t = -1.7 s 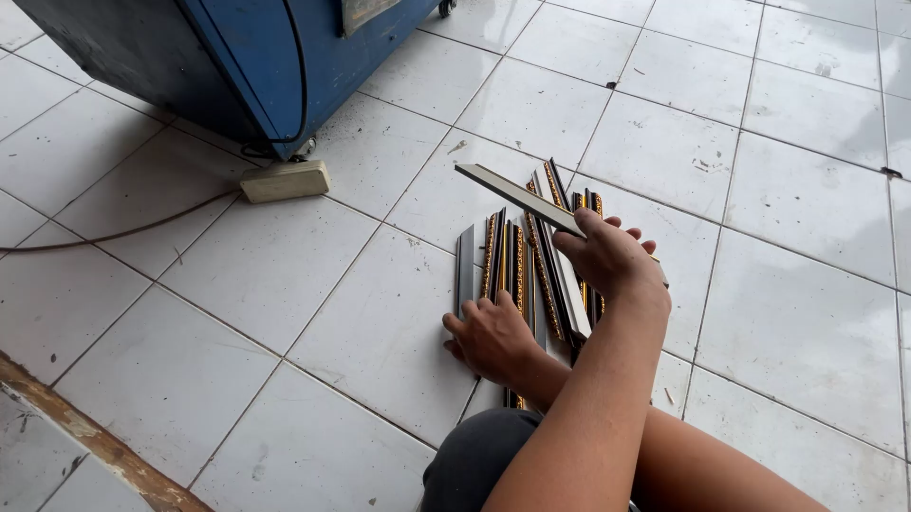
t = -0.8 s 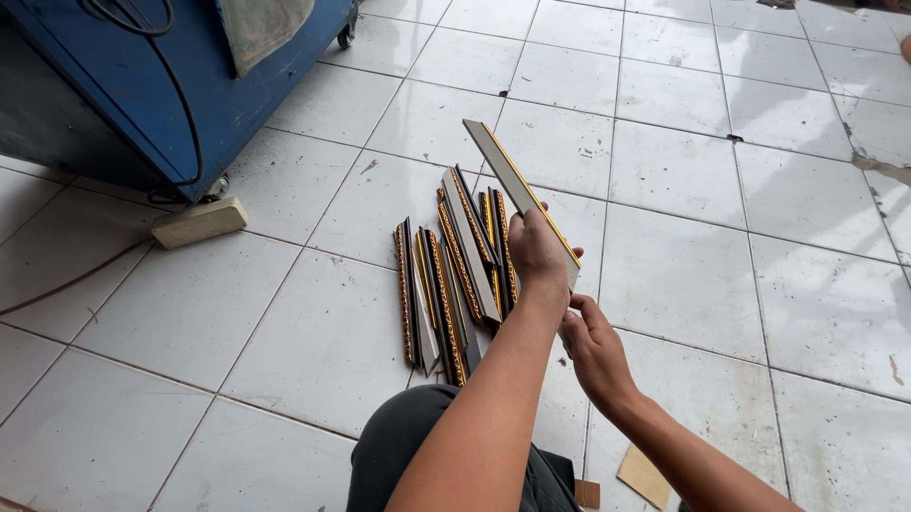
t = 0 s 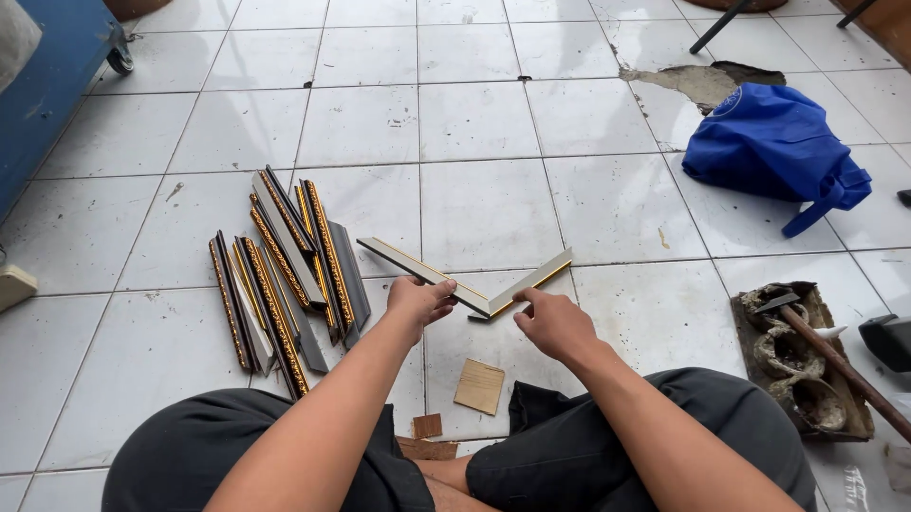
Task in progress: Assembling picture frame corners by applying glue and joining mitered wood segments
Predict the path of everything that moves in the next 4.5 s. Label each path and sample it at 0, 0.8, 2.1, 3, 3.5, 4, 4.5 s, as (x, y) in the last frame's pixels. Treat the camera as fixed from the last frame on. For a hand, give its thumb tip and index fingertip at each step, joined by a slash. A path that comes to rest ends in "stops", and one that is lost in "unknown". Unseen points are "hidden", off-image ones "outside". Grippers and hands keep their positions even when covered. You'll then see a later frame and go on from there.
long gray frame strip with gold edge: (424, 274) (423, 295) (417, 316) stops
short gray frame strip with gold edge: (527, 286) (549, 278) (528, 281) (503, 271) stops
small white glue bottle: (821, 336) (821, 336) (821, 336) (821, 336) (821, 336) (902, 331) outside
white conical glue cap: (838, 330) (838, 330) (838, 330) (838, 330) (838, 330) (838, 330) outside
left hand: (450, 284)/(420, 285) (463, 339)/(466, 316) (496, 338)/(497, 319) (496, 334)/(489, 314) (496, 337)/(491, 301) (509, 332)/(499, 309) (513, 335)/(507, 317)
right hand: (521, 317)/(519, 298) (553, 303)/(572, 295) (526, 304)/(532, 315) (512, 311)/(513, 310) (531, 304)/(534, 301) (766, 279)/(762, 277) outside

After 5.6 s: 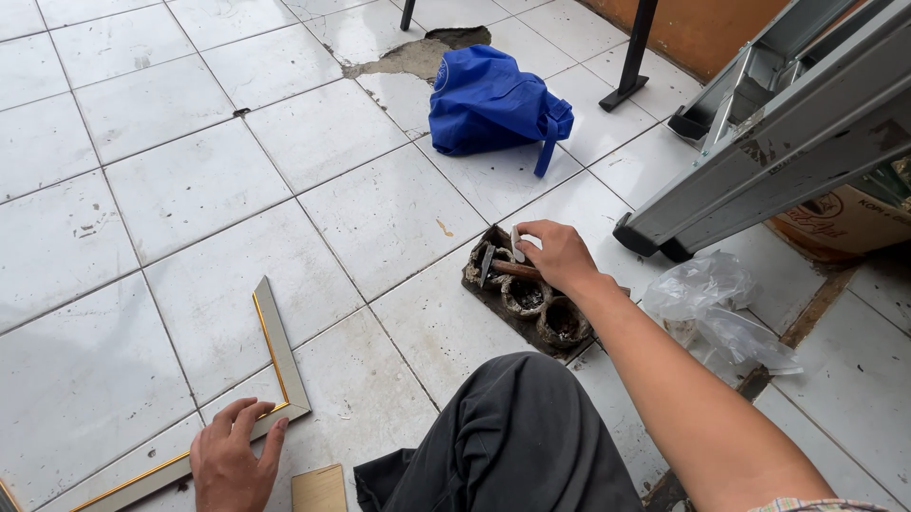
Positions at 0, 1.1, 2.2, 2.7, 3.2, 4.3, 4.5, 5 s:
small white glue bottle: (520, 255) (189, 452) (210, 422) (214, 420) (222, 416) stops
white conical glue cap: (515, 236) (213, 406) (310, 389) hidden hidden hidden hidden hidden
left hand: (282, 425)/(269, 411) (230, 443)/(222, 418) (220, 430)/(232, 396) (223, 430)/(242, 398) (234, 423)/(252, 386) (242, 422)/(252, 392) stops
right hand: (521, 245)/(518, 233) (203, 431)/(215, 401) (323, 390)/(319, 383) (245, 396)/(236, 386) (245, 391)/(252, 385) (252, 386)/(255, 383) (249, 383)/(253, 381) (257, 361)/(272, 393)

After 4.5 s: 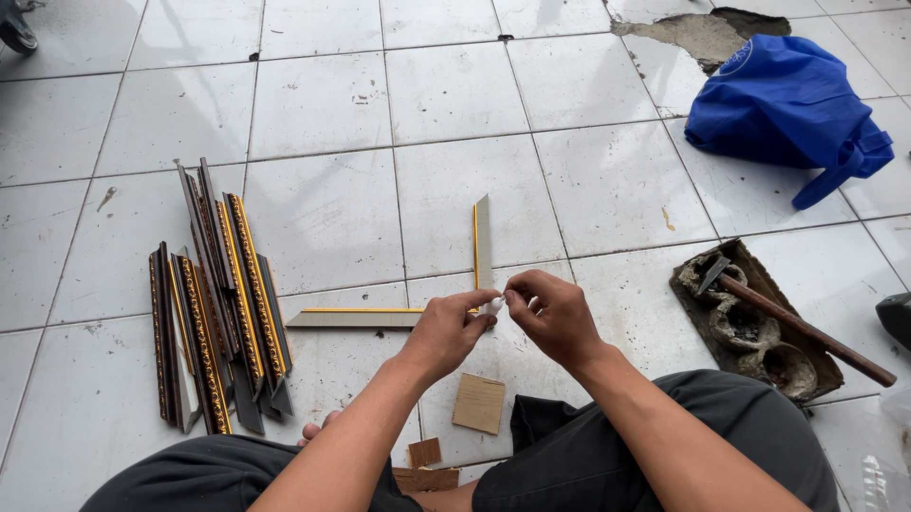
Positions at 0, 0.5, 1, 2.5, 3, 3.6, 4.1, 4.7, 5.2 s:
small white glue bottle: (488, 307) (482, 308) (478, 310) (530, 277) (524, 283) stops
left hand: (485, 322)/(499, 299) (482, 325)/(495, 300) (480, 324)/(489, 299) (468, 307)/(462, 278) (464, 305)/(459, 278) (464, 340)/(460, 305) (463, 325)/(468, 308) (464, 326)/(464, 311) (464, 325)/(468, 298)
right hand: (507, 290)/(507, 290) (524, 274)/(520, 307) (496, 299)/(500, 294) (529, 286)/(530, 272) (548, 295)/(545, 273) (501, 303)/(508, 316) (490, 305)/(502, 324) stops

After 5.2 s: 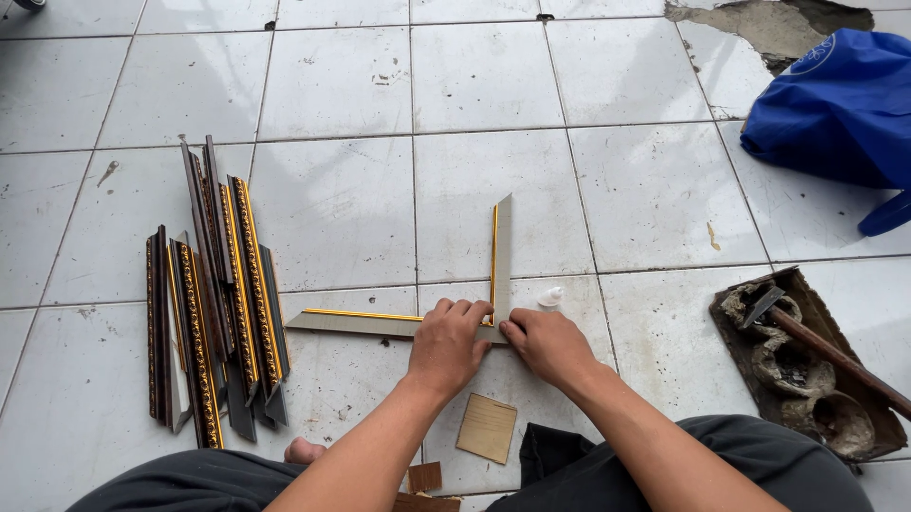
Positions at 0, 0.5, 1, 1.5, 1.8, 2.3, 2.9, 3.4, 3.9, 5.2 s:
small white glue bottle: (549, 300) (549, 300) (549, 300) (549, 300) (549, 300) (549, 300) (549, 300) (554, 308) (535, 352) (531, 353)
left hand: (481, 342)/(488, 312) (480, 338)/(503, 317) (481, 337)/(504, 325) stops
right hand: (506, 325)/(516, 343) (509, 337)/(515, 346) (519, 346)/(518, 354) (516, 339)/(518, 365) (516, 338)/(517, 366) (530, 356)/(533, 367) (570, 327)/(579, 292) (549, 320)/(554, 310) (534, 361)/(542, 360) (529, 367)/(542, 385)

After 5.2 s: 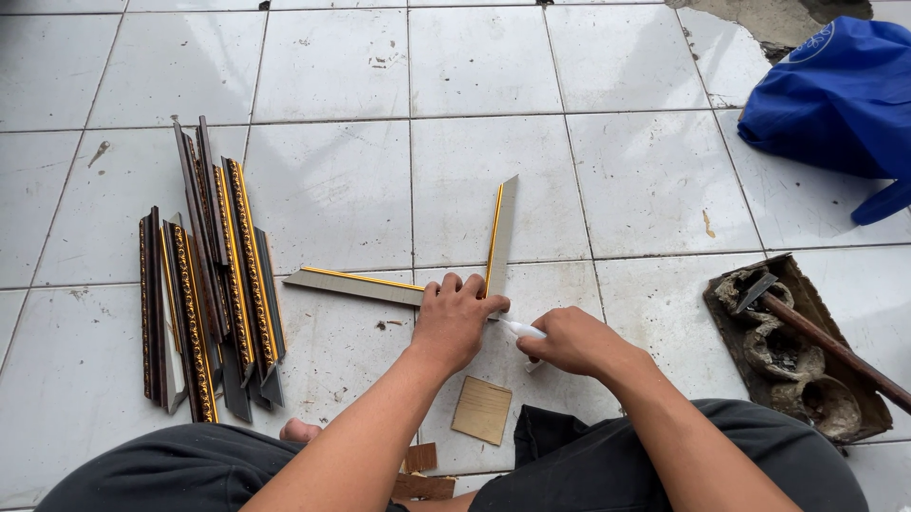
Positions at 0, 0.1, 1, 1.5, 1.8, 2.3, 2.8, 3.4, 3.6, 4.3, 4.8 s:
small white glue bottle: (528, 331) (528, 332) (526, 331) (526, 331) (525, 329) (525, 330) (565, 309) (559, 283) stops
right hand: (526, 344)/(539, 362) (524, 345)/(540, 364) (524, 343)/(550, 365) (525, 344)/(548, 366) (523, 343)/(547, 365) (524, 345)/(545, 365) (565, 331)/(565, 330) (587, 308)/(591, 283) (555, 373)/(548, 353) (516, 324)/(509, 316) (508, 323)/(503, 321)

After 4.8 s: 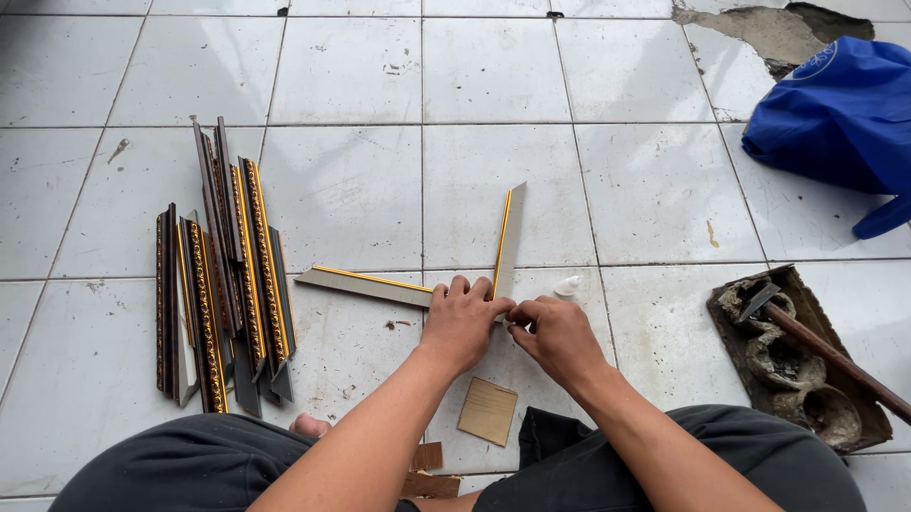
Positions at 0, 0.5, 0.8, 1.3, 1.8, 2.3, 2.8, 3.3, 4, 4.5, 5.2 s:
long gray frame strip with gold edge: (401, 292) (402, 292) (403, 292) (403, 293) (403, 293) (404, 292) (404, 291) (403, 293) (403, 296) (401, 293) (396, 309)
short gray frame strip with gold edge: (508, 250) (508, 251) (509, 251) (509, 251) (509, 251) (509, 250) (508, 250) (508, 251) (509, 255) (510, 257) (522, 274)
left hand: (484, 311)/(503, 315) (482, 311)/(504, 314) (483, 312)/(503, 314) (484, 312)/(503, 313) (483, 315)/(502, 312) (484, 312)/(503, 316) (483, 311)/(506, 311) (482, 311)/(504, 310) (502, 325)/(506, 328) (479, 327)/(477, 304) (510, 326)/(495, 319)
right hand: (515, 326)/(511, 323) (512, 331)/(513, 330) (511, 330)/(514, 328) (511, 327)/(516, 329) (516, 330)/(520, 329) (530, 358)/(519, 328) (532, 370)/(512, 333) (538, 358)/(531, 354) (528, 337)/(530, 340) (534, 304)/(537, 336) (520, 298)/(514, 316)

